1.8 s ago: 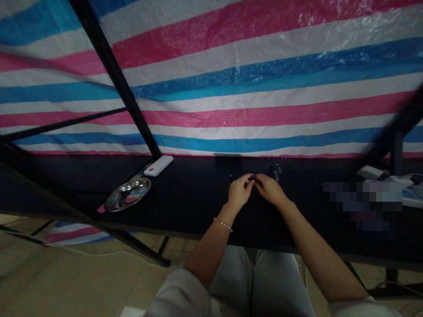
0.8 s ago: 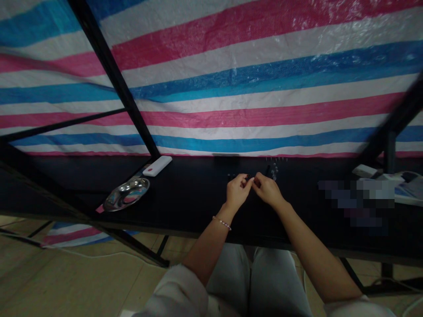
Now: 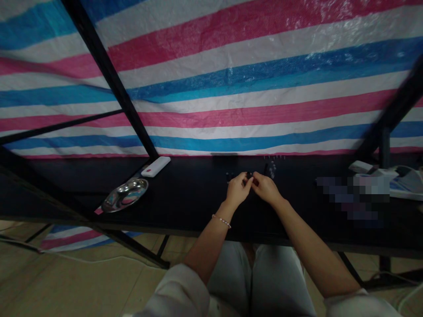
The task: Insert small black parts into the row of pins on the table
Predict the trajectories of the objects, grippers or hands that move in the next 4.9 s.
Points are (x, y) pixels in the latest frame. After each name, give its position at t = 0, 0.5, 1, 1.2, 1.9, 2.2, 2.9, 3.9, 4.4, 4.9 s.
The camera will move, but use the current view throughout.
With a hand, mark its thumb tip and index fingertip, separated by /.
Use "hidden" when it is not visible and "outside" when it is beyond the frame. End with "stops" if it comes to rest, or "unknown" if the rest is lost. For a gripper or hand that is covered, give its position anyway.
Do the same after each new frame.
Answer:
small black cylindrical part: (248, 175) (246, 175) (246, 175) (245, 175) (246, 184) (251, 184) (264, 177) (264, 180) hidden hidden
left hand: (252, 179)/(251, 177) (251, 178)/(249, 179) (250, 178)/(249, 179) (248, 177)/(248, 176) (248, 189)/(248, 188) (252, 189)/(254, 187) (265, 181)/(263, 181) (258, 186)/(256, 185) (232, 169)/(230, 182) (224, 169)/(224, 179)
right hand: (251, 182)/(252, 183) (249, 182)/(252, 185) (249, 185)/(249, 185) (249, 187)/(248, 186) (270, 180)/(272, 182) (273, 180)/(275, 182) (272, 180)/(274, 181) (273, 187)/(278, 188) (251, 191)/(248, 191) (232, 184)/(234, 182)

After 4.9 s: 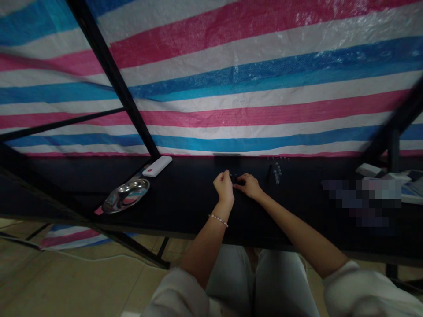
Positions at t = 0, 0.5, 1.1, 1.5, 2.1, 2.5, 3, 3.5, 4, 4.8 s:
small black cylindrical part: (237, 180) (249, 174) (251, 177) (252, 177) (251, 177) (251, 176) (250, 176) (252, 184) (253, 187) (267, 183)
left hand: (227, 170)/(227, 180) (248, 176)/(242, 169) (252, 180)/(252, 175) (255, 179)/(254, 174) (255, 176)/(253, 176) (255, 178)/(254, 177) (253, 178)/(251, 176) (253, 183)/(252, 186) (256, 190)/(255, 190) (269, 187)/(268, 186)
right hand: (235, 185)/(237, 183) (248, 179)/(248, 180) (253, 182)/(252, 181) (254, 181)/(253, 181) (255, 182)/(255, 180) (255, 183)/(254, 181) (254, 184)/(253, 183) (259, 188)/(259, 187) (276, 189)/(278, 191) (277, 186)/(279, 186)

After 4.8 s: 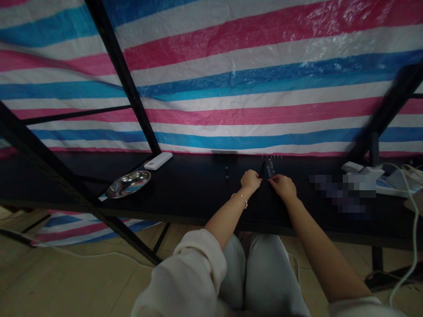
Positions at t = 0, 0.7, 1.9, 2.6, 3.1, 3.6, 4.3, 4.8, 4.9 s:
small black cylindrical part: (227, 172) (227, 172) (227, 172) (230, 171) (238, 177) (234, 173) (230, 171) stops
left hand: (261, 180)/(260, 180) (263, 180)/(260, 179) (234, 178)/(223, 172) (234, 171)/(233, 173) (244, 180)/(245, 180) (241, 174)/(240, 176) (237, 170)/(235, 174) stops
right hand: (269, 180)/(271, 181) (269, 179)/(272, 181) (270, 180)/(274, 189) (248, 168)/(251, 178) (244, 177)/(245, 185) (243, 177)/(243, 183) (243, 177)/(244, 182) (242, 178)/(241, 179) (242, 179)/(240, 177)

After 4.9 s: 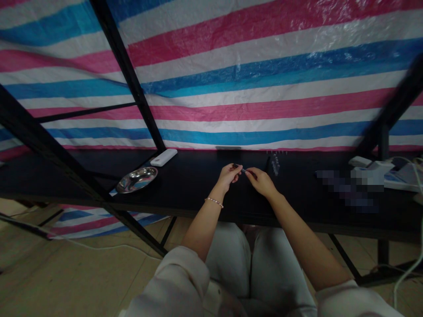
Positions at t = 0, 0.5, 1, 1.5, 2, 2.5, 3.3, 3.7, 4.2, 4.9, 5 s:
small black cylindrical part: (236, 166) (231, 165) (237, 171) (237, 168) (237, 170) (241, 171) (265, 175) (264, 176) hidden hidden hidden
small translucent cap: (244, 170) (244, 172) (246, 172) (247, 174) (260, 173) (276, 174) stops
left hand: (243, 166)/(240, 169) (238, 165)/(236, 167) (240, 174)/(242, 170) (238, 171)/(240, 167) (244, 172)/(241, 173) (245, 175)/(244, 172) (270, 178)/(265, 177) (267, 182)/(260, 175) (262, 177)/(261, 180) (260, 174)/(259, 178) (260, 175)/(259, 178)
right hand: (247, 173)/(245, 172) (246, 176)/(246, 177) (247, 177)/(246, 176) (247, 176)/(246, 175) (258, 179)/(263, 185) (277, 173)/(278, 175) (275, 178)/(278, 178) (280, 177)/(280, 179) (298, 171)/(303, 165) (303, 164)/(302, 158) (299, 165)/(298, 159)

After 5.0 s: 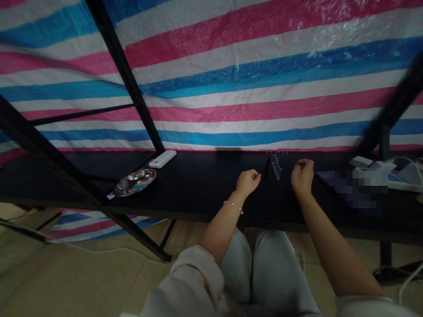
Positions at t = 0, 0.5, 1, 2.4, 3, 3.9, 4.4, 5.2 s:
left hand: (260, 176)/(259, 179) (259, 176)/(258, 178) (267, 179)/(263, 175) (250, 168)/(247, 162) (252, 168)/(249, 162) (257, 175)/(256, 168) (256, 172)/(257, 169) (256, 176)/(255, 175)
right hand: (300, 166)/(298, 160) (281, 176)/(286, 170) (273, 178)/(280, 176) (252, 175)/(249, 174) (255, 176)/(252, 175) (258, 177)/(255, 170) (257, 177)/(254, 171) (262, 178)/(257, 165)

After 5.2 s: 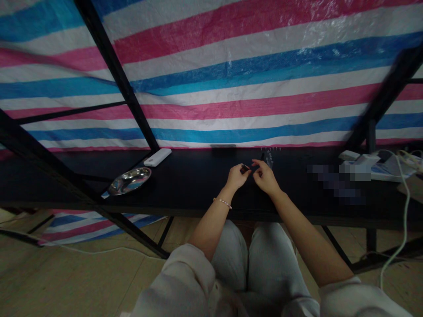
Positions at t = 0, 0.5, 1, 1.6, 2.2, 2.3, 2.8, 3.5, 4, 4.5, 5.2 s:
small black part with metal tip: (244, 169) (244, 172) (244, 172) (245, 170) (253, 164) (254, 164) (254, 164) (254, 161) (251, 161) (249, 166) (246, 170)
left hand: (250, 172)/(250, 171) (247, 175)/(248, 175) (248, 176)/(246, 176) (249, 176)/(245, 176) (254, 170)/(252, 170) (254, 170)/(253, 169) (252, 170)/(250, 169) (264, 171)/(264, 168) (254, 162)/(252, 160) (246, 163)/(248, 162) (253, 171)/(251, 168)
right hand: (256, 174)/(251, 161) (276, 157)/(272, 153) (270, 169)/(276, 164) (268, 168)/(272, 168) (270, 168)/(272, 169) (270, 168)/(272, 169) (271, 167)/(273, 169) (273, 164)/(274, 166) (263, 163)/(260, 159) (256, 168)/(252, 163) (253, 176)/(246, 161)

